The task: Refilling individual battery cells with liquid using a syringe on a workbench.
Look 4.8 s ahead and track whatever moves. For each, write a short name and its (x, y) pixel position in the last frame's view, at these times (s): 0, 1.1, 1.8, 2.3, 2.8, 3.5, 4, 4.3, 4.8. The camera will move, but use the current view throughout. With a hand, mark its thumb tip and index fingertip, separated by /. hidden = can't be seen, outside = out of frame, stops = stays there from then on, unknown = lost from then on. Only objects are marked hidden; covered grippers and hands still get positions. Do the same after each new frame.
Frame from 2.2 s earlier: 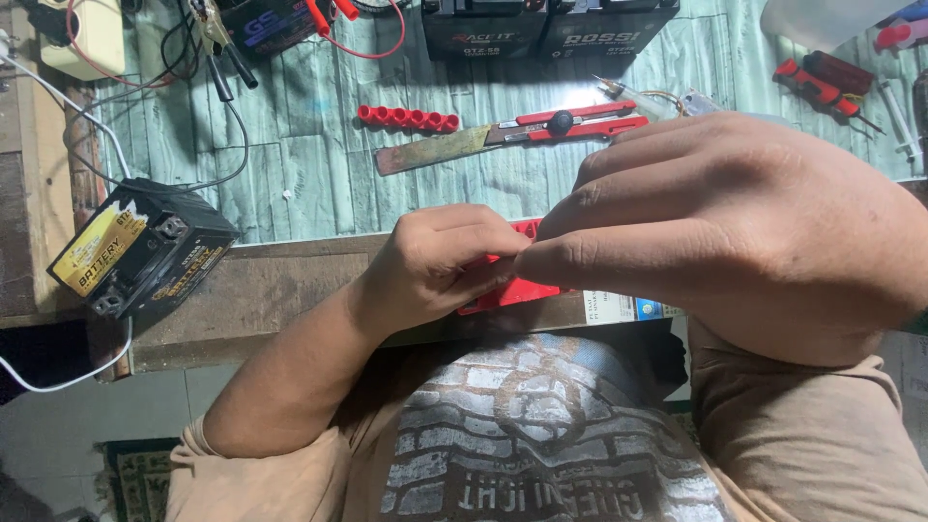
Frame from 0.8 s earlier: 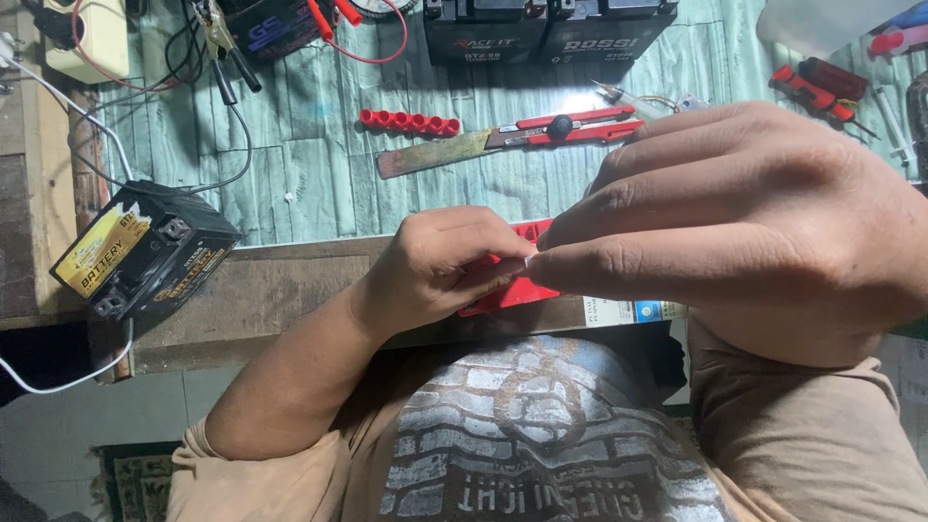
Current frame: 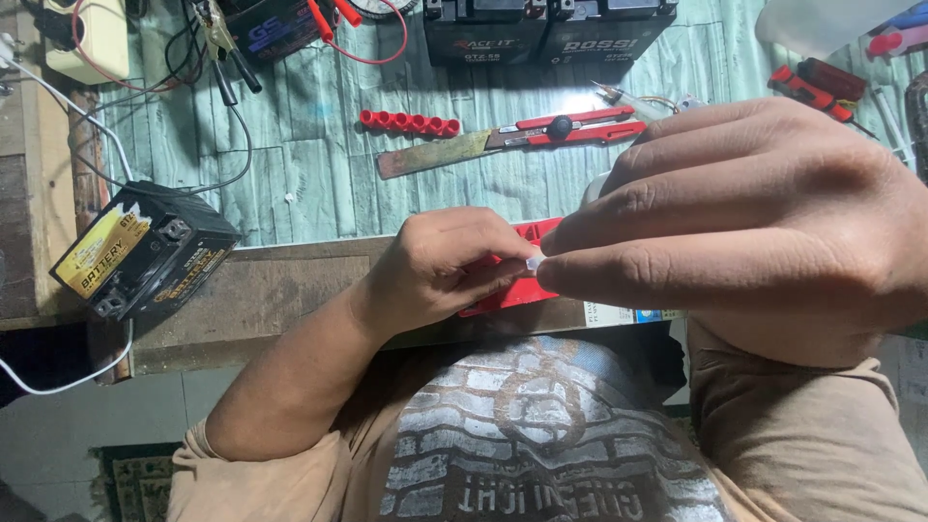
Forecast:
thin clear syringe with white plunger and needle: (535, 264) (543, 267) (535, 265) (554, 257) (919, 213) (916, 179) (916, 170) outside (883, 159)
left hand: (525, 271)/(537, 260) (528, 273)/(541, 259) (522, 272)/(533, 265) (520, 278)/(529, 258) (507, 274)/(518, 243) (525, 278)/(519, 252) stops
right hand: (621, 275)/(546, 271) (619, 298)/(559, 277) (539, 326)/(549, 247) (545, 264)/(501, 260) outside outside outside outside outside

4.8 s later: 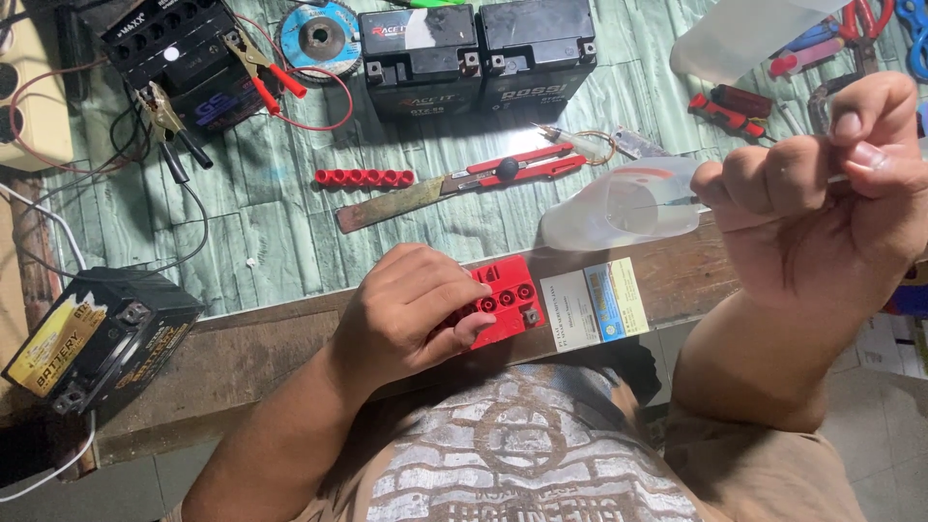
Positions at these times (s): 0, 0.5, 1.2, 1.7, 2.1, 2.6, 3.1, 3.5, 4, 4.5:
thin clear syringe with white plunger and needle: (783, 187) (692, 232) (569, 292) (547, 296) (574, 289) (528, 298) (475, 309) (495, 311) stops
left hand: (489, 317)/(486, 294) (453, 293)/(476, 285) (453, 305)/(475, 283) (452, 301)/(475, 284) (420, 292)/(468, 274) (432, 292)/(469, 273) (483, 323)/(486, 306) (484, 325)/(497, 300) stops

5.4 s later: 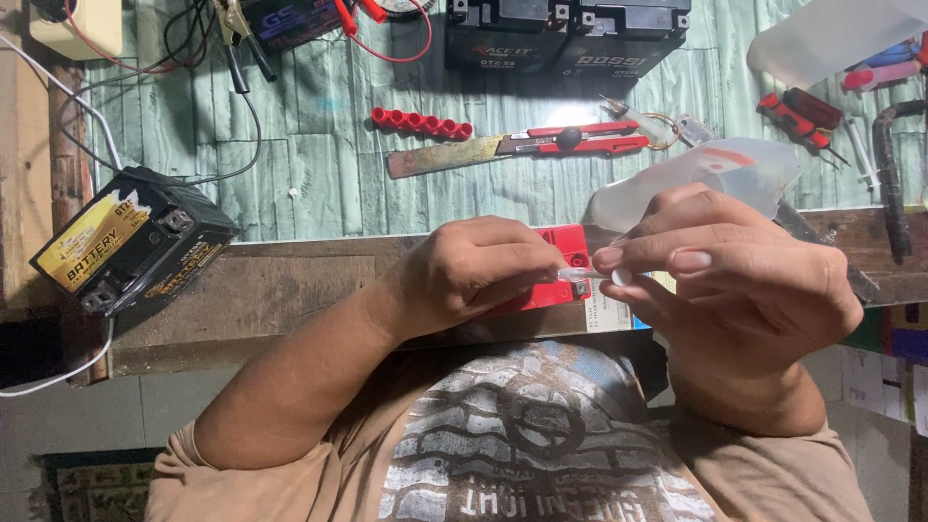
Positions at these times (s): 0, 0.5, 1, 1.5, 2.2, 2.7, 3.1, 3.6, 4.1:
thin clear syringe with white plunger and needle: (580, 274) (587, 276) (588, 274) (588, 269) (595, 264) (709, 239) (870, 203) (861, 186) (859, 186)
left hand: (541, 284)/(562, 261) (542, 283)/(561, 262) (544, 284)/(560, 262) (534, 280)/(552, 258) (503, 263)/(552, 231) (500, 263)/(547, 228) (511, 261)/(544, 230) (518, 254)/(546, 229) (517, 250)/(544, 234)
right hand: (611, 286)/(676, 265) (620, 285)/(704, 272) (636, 289)/(712, 268) (565, 297)/(647, 244) (582, 296)/(676, 233) (689, 236)/(920, 226) outside (904, 182)/(895, 180) (888, 175)/(875, 181)

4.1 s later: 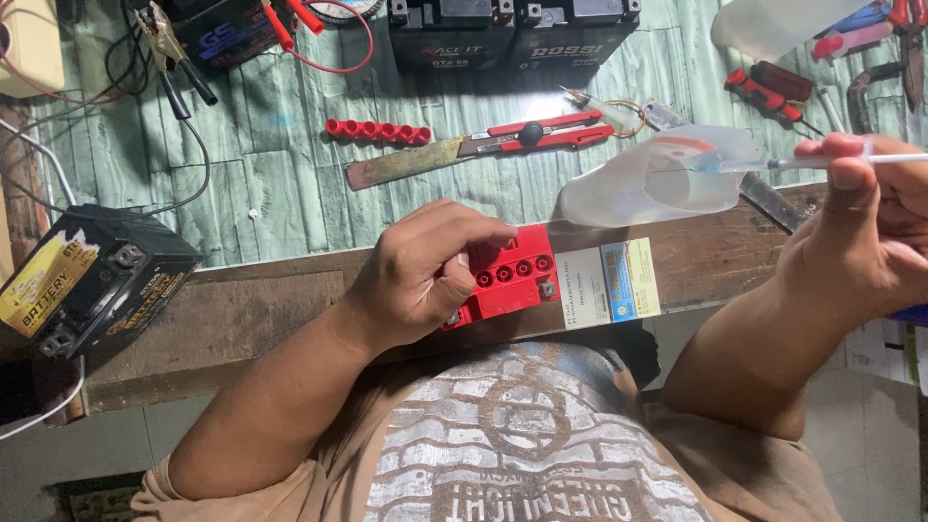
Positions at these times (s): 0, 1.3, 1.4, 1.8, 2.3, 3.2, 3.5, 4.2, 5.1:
thin clear syringe with white plunger and needle: (826, 162) (632, 285) (603, 283) (553, 276) (516, 278) (524, 278) (528, 277) (536, 279) (545, 279)
left hand: (471, 261)/(505, 238) (467, 256)/(504, 230) (469, 256)/(506, 229) (468, 251)/(506, 232) (504, 282)/(517, 256) (506, 295)/(518, 268) stops
right hand: (853, 150)/(843, 155) (704, 298)/(675, 287) (621, 289)/(673, 278) (553, 290)/(592, 270) (523, 295)/(532, 267) (535, 297)/(549, 277) (546, 290)/(563, 272) (547, 288)/(601, 276) (568, 294)/(638, 290)

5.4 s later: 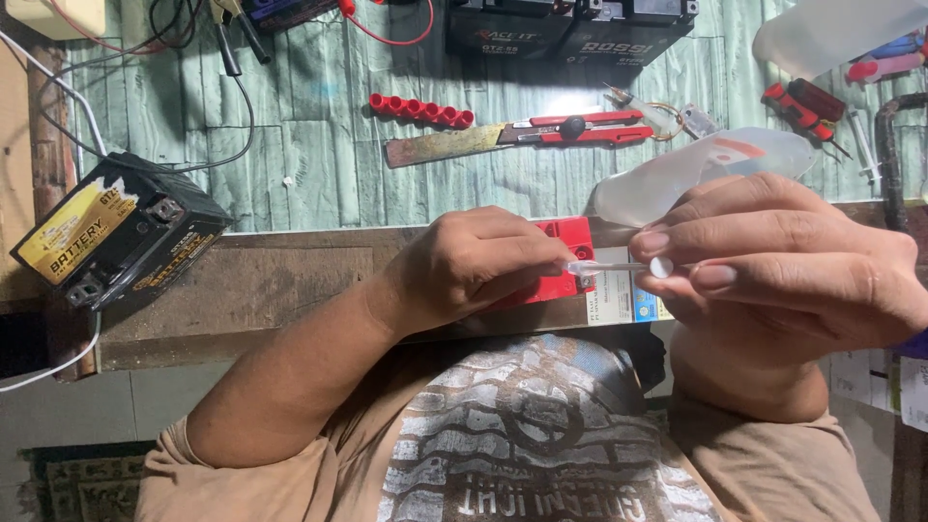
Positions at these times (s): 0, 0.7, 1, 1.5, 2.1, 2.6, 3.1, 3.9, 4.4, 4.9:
thin clear syringe with white plunger and needle: (597, 267) (602, 263) (598, 263) (682, 268) (900, 184) (898, 182) (896, 180) (869, 185) (760, 223) (645, 264)
left hand: (549, 281)/(566, 258) (550, 279)/(569, 254) (546, 272)/(547, 262) (504, 251)/(553, 217) (513, 231)/(546, 210) stops
right hand: (644, 288)/(706, 275) (605, 294)/(670, 244) (574, 279)/(676, 227) (749, 284)/(662, 254) outside (912, 173)/(923, 183) (905, 174)/(919, 177) (894, 177)/outside unknown

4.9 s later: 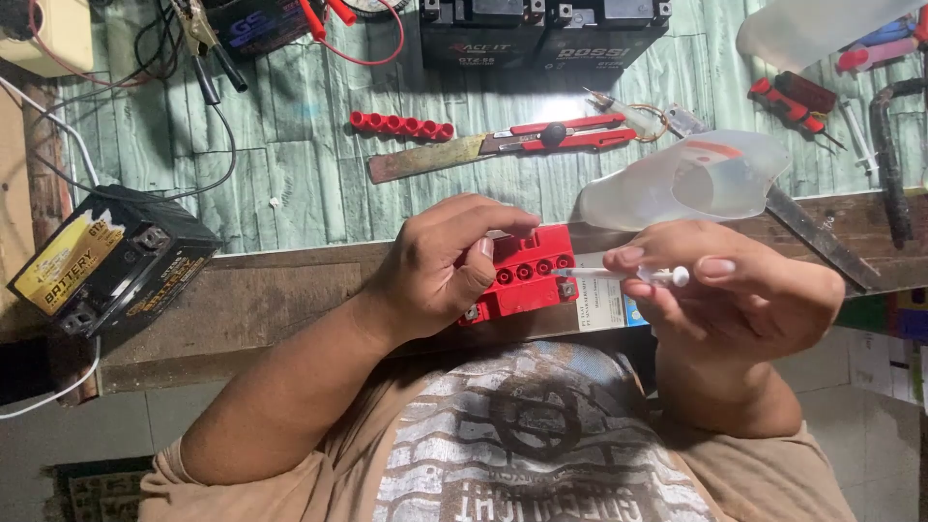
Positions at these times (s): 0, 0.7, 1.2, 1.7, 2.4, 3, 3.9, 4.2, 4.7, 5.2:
thin clear syringe with white plunger and needle: (621, 274) (602, 287) (548, 274) (543, 272) (553, 274) (558, 277) (567, 280) (569, 280) stops
left hand: (490, 248)/(529, 225) (489, 249)/(529, 229) (512, 271)/(537, 257) (519, 282)/(539, 258) (526, 292)/(542, 272) stops
right hand: (641, 275)/(712, 267) (601, 295)/(664, 281) (551, 289)/(569, 255) (547, 288)/(554, 263) (565, 294)/(568, 274) (580, 294)/(592, 273) (581, 296)/(625, 286) (586, 298)/(632, 288) (591, 293)/(652, 291) (602, 304)/(667, 288)

